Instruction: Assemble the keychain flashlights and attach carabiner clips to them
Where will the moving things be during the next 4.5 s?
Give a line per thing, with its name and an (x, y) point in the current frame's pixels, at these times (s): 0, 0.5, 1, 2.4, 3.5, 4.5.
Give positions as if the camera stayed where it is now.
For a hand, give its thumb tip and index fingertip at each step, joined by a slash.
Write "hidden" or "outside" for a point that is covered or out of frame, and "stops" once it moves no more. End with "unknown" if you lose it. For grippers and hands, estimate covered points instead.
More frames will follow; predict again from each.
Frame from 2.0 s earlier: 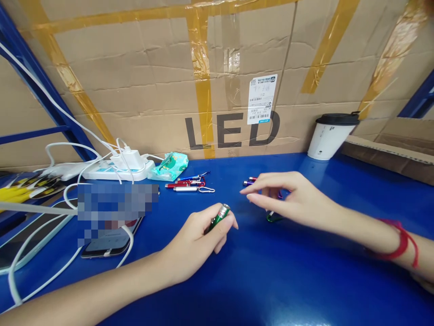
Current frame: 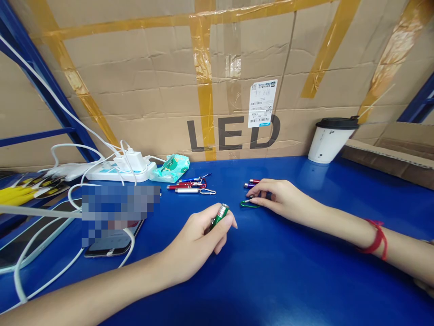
green flashlight body: (218, 217) (218, 216) (221, 226) (234, 235) (216, 220) (213, 218)
green carabiner clip: (249, 205) (248, 206) (257, 223) (250, 259) (239, 230) (233, 245)
silver flashlight end cap: (246, 194) (247, 192) (241, 209) (244, 236) (237, 216) (236, 234)
left hand: (233, 212)/(234, 229) (232, 212)/(234, 229) (243, 224)/(239, 236) (235, 235)/(236, 246) (229, 214)/(234, 215) (225, 209)/(229, 210)
right hand: (250, 198)/(246, 197) (246, 193)/(236, 188) (243, 208)/(230, 202) (243, 242)/(257, 255) (241, 207)/(236, 205) (242, 240)/(232, 233)

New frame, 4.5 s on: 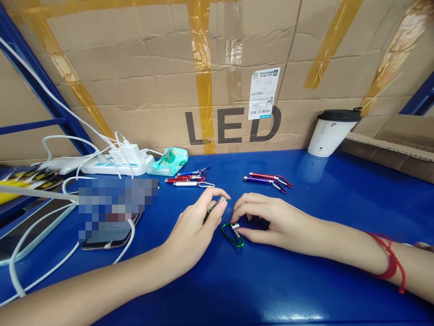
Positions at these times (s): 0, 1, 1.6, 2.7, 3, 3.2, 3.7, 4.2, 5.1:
green flashlight body: (212, 210) (215, 210) (214, 211) (214, 211) (215, 211) (217, 209) (221, 211) (221, 213) (232, 225)
green carabiner clip: (232, 236) (242, 210) (252, 193) (259, 187) (256, 193) (254, 197) (256, 197) (251, 200) (249, 221)
silver flashlight end cap: (235, 226) (243, 196) (251, 201) (253, 182) (242, 194) (241, 199) (240, 204) (240, 205) (243, 226)
left hand: (225, 201)/(228, 202) (229, 204)/(231, 205) (228, 204)/(232, 204) (228, 204)/(232, 205) (229, 204)/(231, 204) (226, 206)/(230, 199) (230, 209)/(235, 213) (232, 212)/(236, 215) (232, 227)/(240, 229)
right hand: (241, 231)/(231, 225) (240, 196)/(234, 194) (249, 178)/(244, 190) (253, 172)/(250, 189) (243, 192)/(235, 194) (240, 201)/(232, 198) (242, 203)/(241, 205) (244, 209)/(237, 201) (241, 228)/(248, 231)

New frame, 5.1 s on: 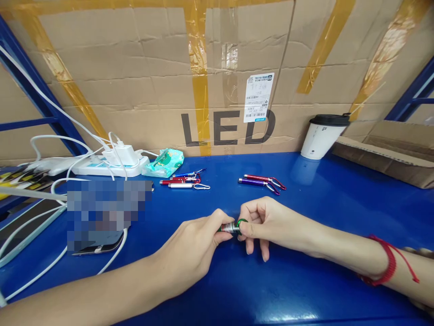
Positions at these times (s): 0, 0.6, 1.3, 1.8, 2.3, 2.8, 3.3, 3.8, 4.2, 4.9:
green flashlight body: (226, 227) (225, 220) (226, 235) (226, 229) (224, 220) (217, 216) (221, 222) (225, 237) (222, 227) (214, 214)
green carabiner clip: (242, 223) (244, 224) (248, 254) (245, 248) (236, 235) (231, 210) (235, 228) (240, 255) (238, 216) (233, 198)
silver flashlight end cap: (236, 228) (232, 218) (237, 235) (236, 228) (232, 218) (227, 211) (234, 221) (237, 237) (234, 224) (238, 203)
left hand: (226, 229)/(234, 231) (226, 222)/(234, 225) (227, 235)/(226, 244) (228, 232)/(240, 233) (224, 222)/(235, 220) (223, 215)/(231, 212) (228, 222)/(235, 229) (226, 237)/(224, 248) (227, 228)/(230, 235) (221, 213)/(227, 215)
right hand: (234, 231)/(242, 233) (233, 221)/(237, 215) (232, 238)/(238, 236) (231, 234)/(242, 239) (227, 218)/(236, 237) (237, 209)/(229, 200) (242, 218)/(237, 219) (233, 240)/(237, 238) (232, 230)/(239, 250) (234, 205)/(239, 216)

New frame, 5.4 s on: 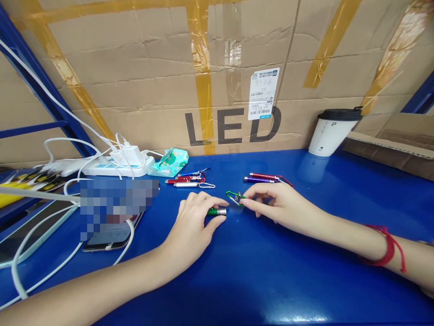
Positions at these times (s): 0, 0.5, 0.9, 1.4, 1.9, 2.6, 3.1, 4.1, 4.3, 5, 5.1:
green flashlight body: (216, 212) (201, 208) stops
green carabiner clip: (235, 198) (242, 201) (239, 204) (237, 205) (236, 205) (243, 203) (245, 218) (234, 212) (236, 216) (241, 217) (239, 212)
silver flashlight end cap: (241, 203) (237, 215) (225, 211) (225, 202) (229, 205) (226, 213) (229, 218) hidden hidden hidden (239, 214)
left hand: (223, 214)/(228, 207) (238, 218)/(238, 212) (233, 210)/(234, 221) (229, 207)/(229, 216) (233, 208)/(235, 209) (232, 211)/(231, 226) (237, 218)/(234, 235) (231, 210)/(222, 230) (232, 212)/(218, 231) (237, 217)/(226, 237) (237, 217)/(228, 236)
right hand: (241, 203)/(240, 206) (243, 206)/(237, 202) (242, 206)/(231, 197) (243, 206)/(231, 199) (242, 206)/(234, 202) (240, 213)/(239, 203) (242, 223)/(239, 220) (246, 223)/(228, 203) (243, 228)/(232, 220) (247, 222)/(244, 223) (246, 218)/(246, 221)

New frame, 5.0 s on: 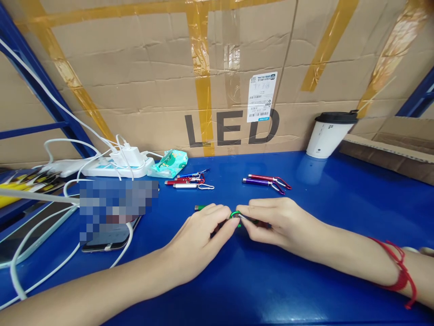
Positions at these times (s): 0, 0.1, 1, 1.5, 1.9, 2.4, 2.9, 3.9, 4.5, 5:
green flashlight body: (201, 208) (201, 208) (201, 208) (207, 210) (212, 210) (217, 212) (216, 209) (221, 215) (231, 221) (234, 227)
green carabiner clip: (239, 217) (237, 213) (236, 193) (230, 195) stops
silver flashlight end cap: hidden (237, 215) (235, 218) (233, 215) (237, 218) (239, 204) (241, 201) (241, 205) (240, 217) (244, 225)
left hand: (236, 218)/(224, 238) (236, 218)/(226, 236) (239, 221)/(233, 235) (233, 217)/(239, 221) (232, 220)/(235, 211) (222, 213)/(227, 211) (227, 207)/(229, 212) (234, 214)/(225, 222) (236, 224)/(233, 232) (234, 229)/(233, 240)
right hand: (244, 223)/(242, 223) (244, 219)/(244, 222) (241, 199)/(234, 199) (243, 212)/(228, 201) (241, 214)/(237, 214) (244, 200)/(240, 201) (244, 198)/(242, 200) (244, 206)/(243, 205) (238, 224)/(242, 222) (242, 231)/(243, 228)

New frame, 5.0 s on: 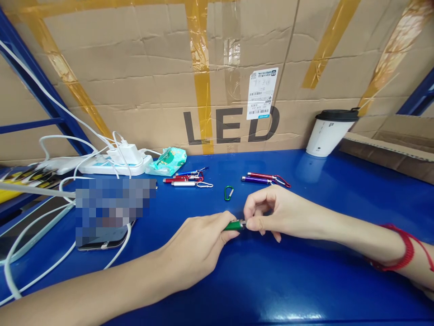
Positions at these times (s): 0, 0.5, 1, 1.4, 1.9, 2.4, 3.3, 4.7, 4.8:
green flashlight body: (233, 225) (235, 232) (234, 227) (237, 231) (229, 219) (234, 227) (238, 231) (213, 202) (211, 201)
silver flashlight end cap: (243, 224) (242, 228) (243, 224) (245, 228) (238, 215) (242, 225) hidden (232, 250) (232, 250)
left hand: (233, 228)/(232, 238) (233, 236)/(235, 242) (234, 232)/(235, 238) (234, 234)/(240, 231) (230, 221)/(236, 223) (231, 230)/(236, 238) (228, 231)/(237, 239) (223, 199)/(221, 210) (222, 197)/(221, 210)
right hand: (241, 229)/(242, 226) (239, 233)/(251, 250) (240, 229)/(254, 248) (239, 224)/(252, 244) (237, 221)/(241, 218) (247, 226)/(249, 236) (233, 228)/(249, 258) (233, 242)/(224, 223) (238, 266)/(218, 238)

